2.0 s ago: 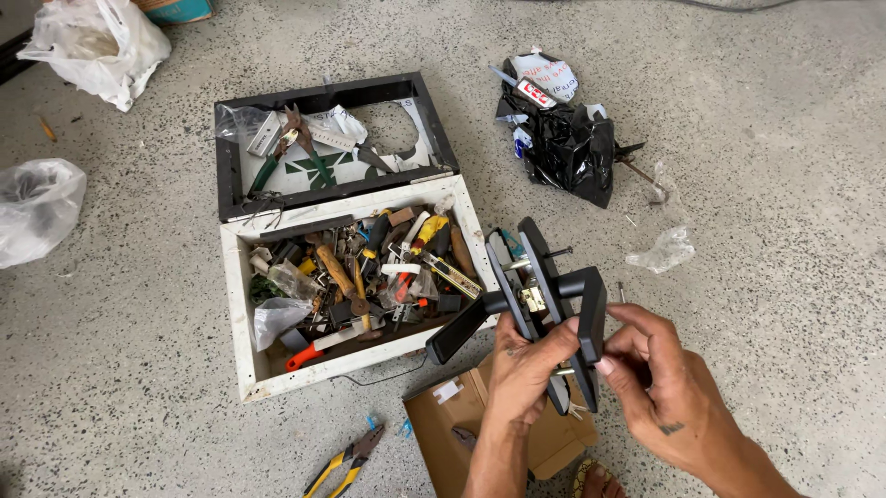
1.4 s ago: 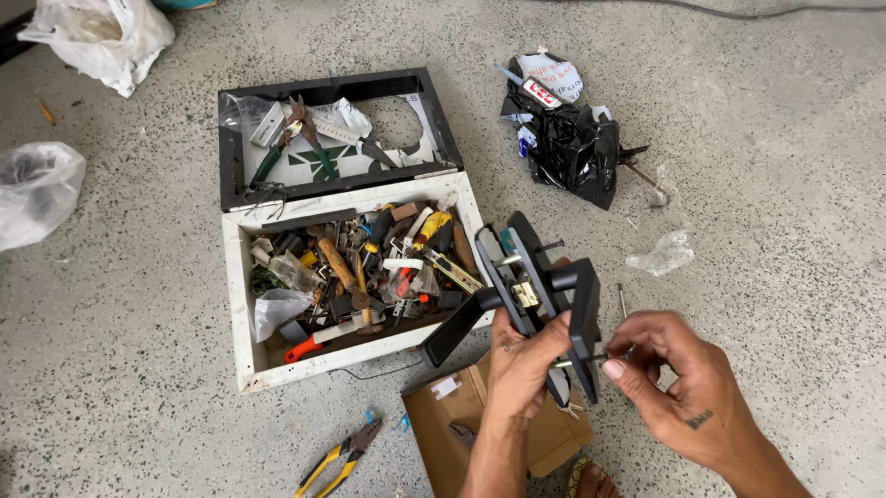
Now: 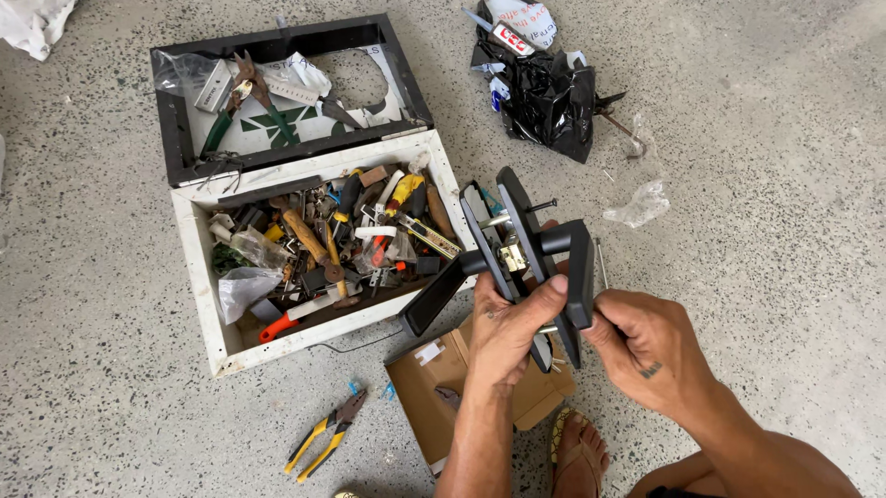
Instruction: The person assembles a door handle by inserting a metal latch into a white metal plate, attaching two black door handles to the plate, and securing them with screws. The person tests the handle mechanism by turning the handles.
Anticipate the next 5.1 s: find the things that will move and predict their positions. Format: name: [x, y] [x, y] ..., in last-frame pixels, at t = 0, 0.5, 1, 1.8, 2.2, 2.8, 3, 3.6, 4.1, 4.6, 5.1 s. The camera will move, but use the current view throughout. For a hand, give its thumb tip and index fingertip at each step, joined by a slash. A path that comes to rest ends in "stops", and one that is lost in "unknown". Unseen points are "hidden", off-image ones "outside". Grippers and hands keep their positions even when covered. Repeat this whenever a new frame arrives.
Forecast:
right hand: [574, 318]/[590, 326] [580, 332]/[579, 305] [586, 326]/[589, 323] [579, 316]/[579, 314] [581, 315]/[591, 317] [585, 320]/[583, 314] [588, 325]/[581, 308] [584, 315]/[600, 278] [582, 311]/[602, 329] stops

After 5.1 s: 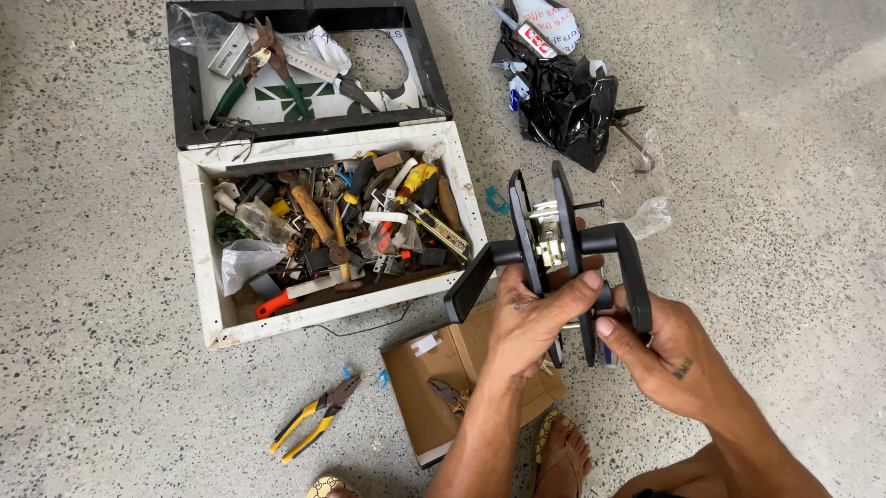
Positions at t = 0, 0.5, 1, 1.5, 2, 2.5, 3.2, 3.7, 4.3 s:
black door handle assembly: [552, 257] [553, 257] [546, 257] [542, 255] [585, 277] [606, 283] [598, 299] [601, 302] [598, 272]
left hand: [594, 280]/[577, 234] [596, 278]/[580, 237] [594, 279]/[573, 229] [598, 284]/[580, 254] [626, 317]/[549, 211] [640, 326]/[562, 218] [608, 362]/[616, 297] [603, 353]/[604, 283] [622, 312]/[576, 230]
right hand: [601, 325]/[616, 334] [596, 323]/[613, 346] [596, 318]/[614, 344] [603, 326]/[588, 321] [674, 270]/[677, 244] [679, 267]/[683, 243] [638, 299]/[634, 222] [635, 299]/[637, 225] [658, 285]/[672, 229]

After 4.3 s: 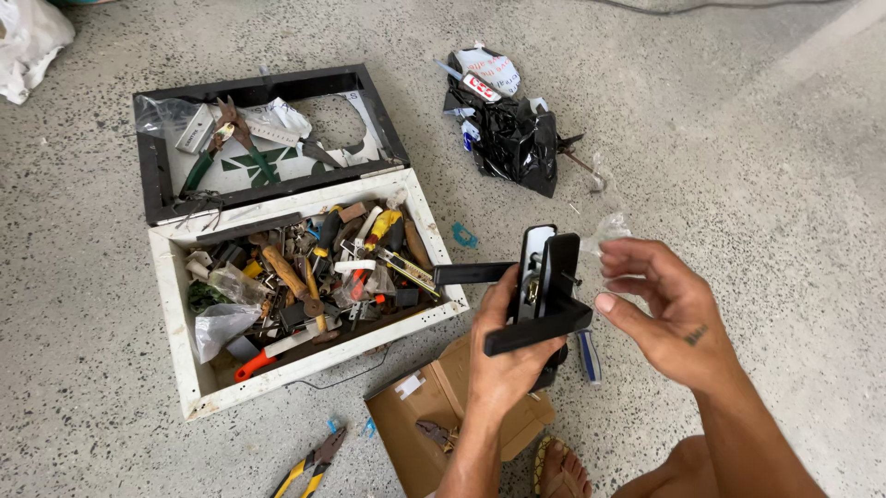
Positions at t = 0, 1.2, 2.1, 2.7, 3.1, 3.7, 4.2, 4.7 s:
left hand: [569, 332]/[518, 261] [548, 306]/[506, 262] [555, 308]/[514, 264] [550, 306]/[506, 264] [553, 307]/[510, 266] stops
right hand: [594, 303]/[597, 251] [578, 281]/[598, 240] [596, 269]/[605, 240] [586, 267]/[602, 242] [598, 264]/[602, 241] stops

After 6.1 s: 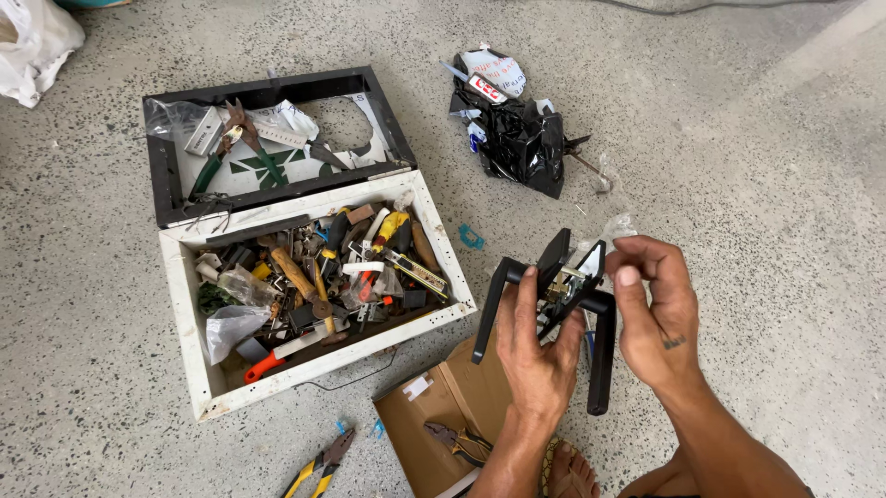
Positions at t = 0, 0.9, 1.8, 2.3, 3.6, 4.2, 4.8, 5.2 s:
right hand: [613, 270]/[619, 244] [603, 273]/[608, 246] [607, 271]/[619, 244] [601, 276]/[618, 245] [604, 271]/[617, 242] [602, 272]/[616, 244] [600, 275]/[620, 245] [599, 282]/[622, 246]

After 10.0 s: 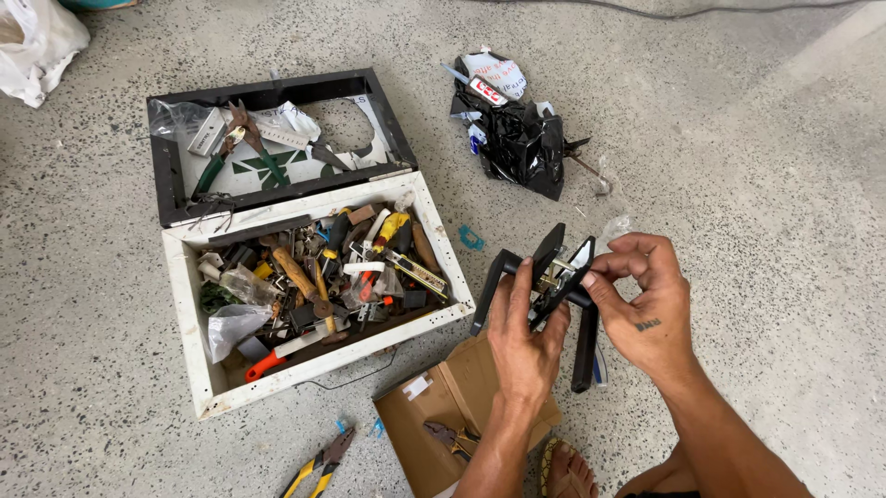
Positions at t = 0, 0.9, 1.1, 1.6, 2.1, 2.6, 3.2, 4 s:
black door handle assembly: [551, 284] [551, 283] [563, 275] [550, 263] [553, 266] stops
right hand: [589, 276]/[615, 247] [592, 279]/[628, 248] [594, 263]/[611, 247] [579, 243]/[581, 249] [588, 241]/[595, 229] [592, 263]/[608, 258] [585, 261]/[597, 259] [591, 266]/[607, 258]

